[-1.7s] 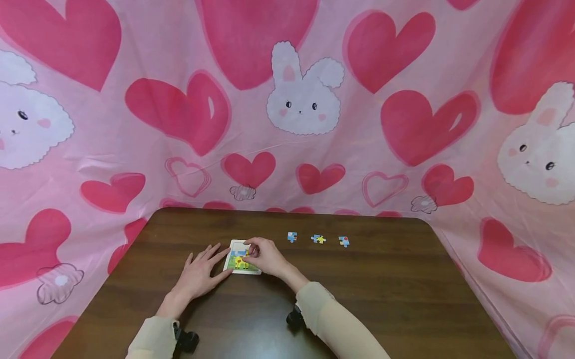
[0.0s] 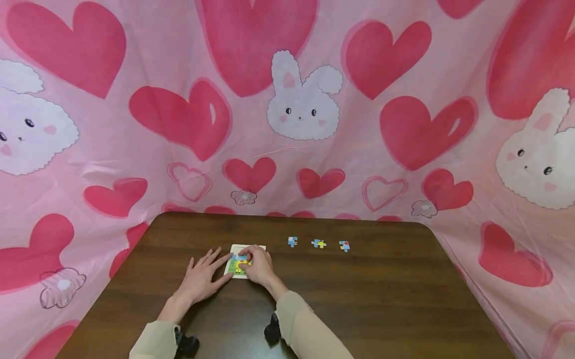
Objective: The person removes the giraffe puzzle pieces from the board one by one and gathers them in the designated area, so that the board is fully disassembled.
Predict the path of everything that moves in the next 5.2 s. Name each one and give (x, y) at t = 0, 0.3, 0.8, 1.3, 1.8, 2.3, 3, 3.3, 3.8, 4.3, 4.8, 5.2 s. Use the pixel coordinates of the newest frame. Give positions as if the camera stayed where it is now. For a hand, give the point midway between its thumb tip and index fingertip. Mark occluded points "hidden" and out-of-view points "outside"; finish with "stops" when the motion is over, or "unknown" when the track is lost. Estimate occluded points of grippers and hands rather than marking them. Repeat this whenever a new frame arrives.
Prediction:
blue, green and yellow puzzle piece: (236, 259) (236, 258) (236, 259) (236, 257) (237, 258) (241, 254) (261, 241) (275, 236) (290, 240) (292, 256) (292, 265) (293, 265)
right hand: (237, 263) (237, 263) (237, 262) (236, 262) (235, 263) (238, 258) (262, 243) (275, 238) (292, 241) (292, 258) (293, 270) (293, 267)

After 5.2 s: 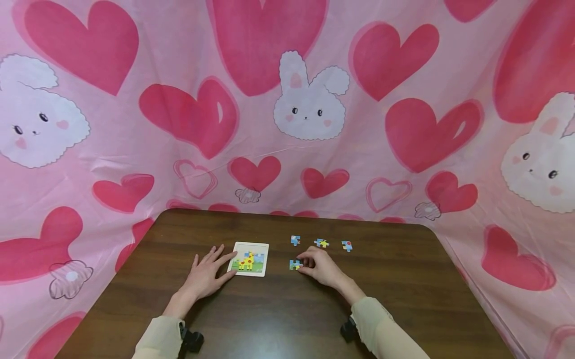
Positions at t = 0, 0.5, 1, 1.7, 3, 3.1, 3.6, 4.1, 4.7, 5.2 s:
yellow giraffe neck puzzle piece: (249, 258) (249, 258) (249, 258) (249, 258) (250, 257) (250, 256) (254, 250) (268, 233) (293, 232) (312, 244)
right hand: (296, 266) (277, 259) (251, 261) (247, 262) (245, 261) (245, 261) (251, 252) (266, 236) (292, 235) (312, 246)

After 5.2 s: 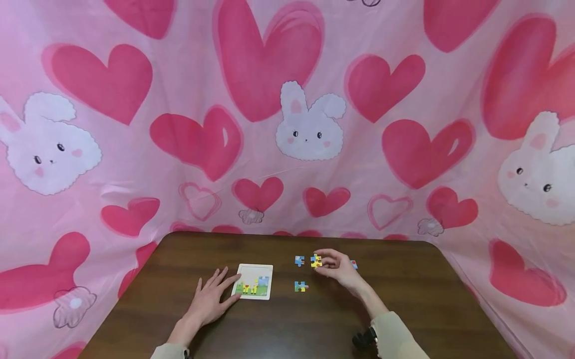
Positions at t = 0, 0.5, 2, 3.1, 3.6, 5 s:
yellow giraffe neck puzzle piece: (316, 261) (326, 284) (331, 290) stops
right hand: (316, 264) (325, 288) (330, 293) (270, 286) (260, 290) (261, 288)

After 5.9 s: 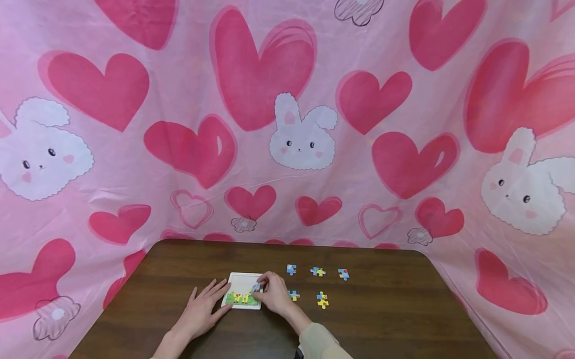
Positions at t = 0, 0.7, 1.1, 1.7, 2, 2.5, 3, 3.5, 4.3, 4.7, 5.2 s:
light blue puzzle piece with yellow tab: (257, 287) (261, 281) (270, 289) (278, 295) (278, 295) (278, 295) (278, 296) (276, 297) (276, 289) (279, 276) (299, 261)
right hand: (253, 291) (260, 284) (269, 282) (281, 285) (282, 294) (279, 297) (278, 300) (279, 301) (276, 292) (281, 281) (303, 266)

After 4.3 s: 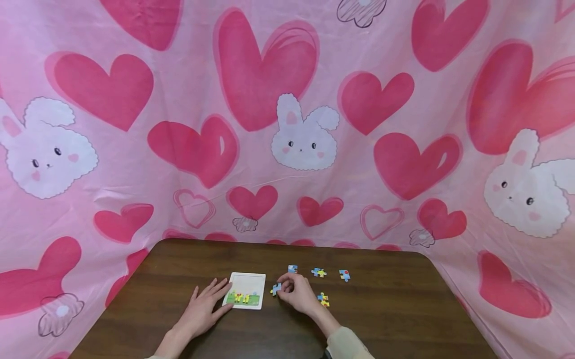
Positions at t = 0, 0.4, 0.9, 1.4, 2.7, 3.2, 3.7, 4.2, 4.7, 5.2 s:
light blue puzzle piece with yellow tab: (277, 289) (280, 277) (300, 261) (318, 269) (346, 300) (349, 304) stops
right hand: (277, 292) (282, 281) (304, 266) (321, 271) (349, 308) (352, 310) (352, 305) (329, 293) (290, 292) (250, 298)

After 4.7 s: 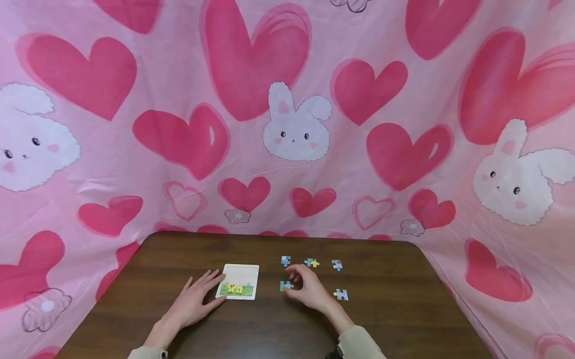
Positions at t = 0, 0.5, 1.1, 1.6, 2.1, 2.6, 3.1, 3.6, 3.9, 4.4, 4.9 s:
right hand: (283, 284) (244, 290) (226, 296) (226, 297) (226, 297) (225, 295) (224, 294) stops

